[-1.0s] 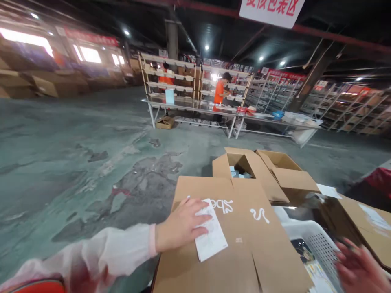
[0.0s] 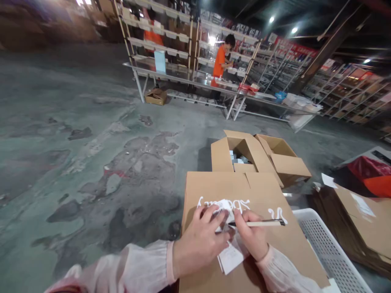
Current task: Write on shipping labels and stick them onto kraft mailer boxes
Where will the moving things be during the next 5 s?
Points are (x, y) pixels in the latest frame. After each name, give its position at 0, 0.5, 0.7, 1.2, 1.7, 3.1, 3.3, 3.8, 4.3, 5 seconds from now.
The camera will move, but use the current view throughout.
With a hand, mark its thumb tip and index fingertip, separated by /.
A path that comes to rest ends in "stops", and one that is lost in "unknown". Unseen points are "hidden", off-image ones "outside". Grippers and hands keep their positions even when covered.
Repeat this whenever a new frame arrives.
beige pen with black tip: (258, 223) (258, 223) (256, 222) (256, 221) (257, 222) (259, 221) (259, 221) (261, 221) (261, 220) (265, 216)
right hand: (236, 210)/(246, 230) (236, 210)/(245, 229) (235, 211)/(245, 229) (236, 210)/(246, 228) (237, 211)/(248, 228) (240, 210)/(250, 226) (242, 210)/(252, 228) (243, 209)/(252, 227) (243, 210)/(253, 226) (246, 210)/(258, 224)

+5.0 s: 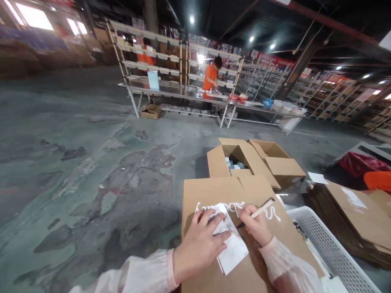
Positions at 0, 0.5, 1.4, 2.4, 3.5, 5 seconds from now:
strip of white shipping labels: (228, 240) (222, 239) (219, 244) (219, 236) stops
beige pen with black tip: (256, 213) (264, 212) (260, 220) (247, 221) (248, 221) (258, 222)
left hand: (228, 245)/(230, 234) (219, 269)/(216, 258) (211, 243)/(223, 242) (216, 243)/(223, 233) stops
right hand: (238, 209)/(251, 222) (247, 206)/(258, 218) (240, 207)/(249, 225) (230, 210)/(238, 226) (231, 211)/(240, 227) (239, 210)/(247, 227)

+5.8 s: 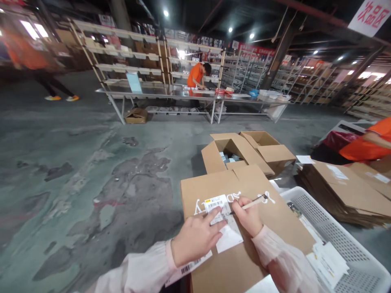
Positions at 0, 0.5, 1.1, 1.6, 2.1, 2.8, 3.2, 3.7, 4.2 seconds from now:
strip of white shipping labels: (222, 225) (221, 225) (214, 229) (219, 270) (224, 234) outside outside outside (83, 273)
beige pen with black tip: (249, 205) (249, 205) (273, 216) outside (366, 255) hidden hidden hidden hidden
left hand: (219, 233)/(226, 223) (219, 233)/(225, 222) (217, 226)/(224, 226) (230, 225)/(224, 239) (220, 225)/(216, 210) outside/(266, 292) outside outside (105, 264)/(130, 274)
right hand: (234, 200)/(244, 212) (234, 200)/(244, 212) (255, 200)/(250, 196) (374, 275)/(372, 292) (340, 237)/(346, 248) outside/(281, 277) outside outside (90, 271)/(113, 261)

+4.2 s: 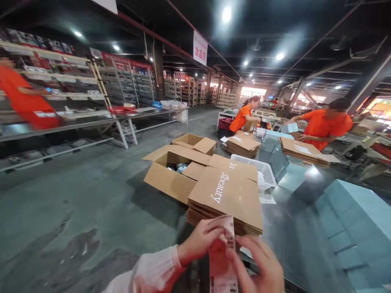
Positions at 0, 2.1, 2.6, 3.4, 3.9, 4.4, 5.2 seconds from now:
flat kraft mailer box: (226, 191) (304, 249) (288, 228) stops
strip of white shipping labels: (222, 256) (278, 248) (259, 241) (237, 232) (236, 239) (224, 231) (190, 214)
left hand: (231, 230)/(236, 229) (260, 206)/(254, 218) (247, 253)/(238, 221) (242, 230)/(234, 213) (238, 221)/(230, 230) (223, 229)/(222, 235) (192, 210)/(195, 205)
right hand: (226, 247)/(228, 232) (327, 246)/(323, 237) (262, 232)/(255, 213) (243, 213)/(244, 222) (237, 219)/(234, 219) unknown

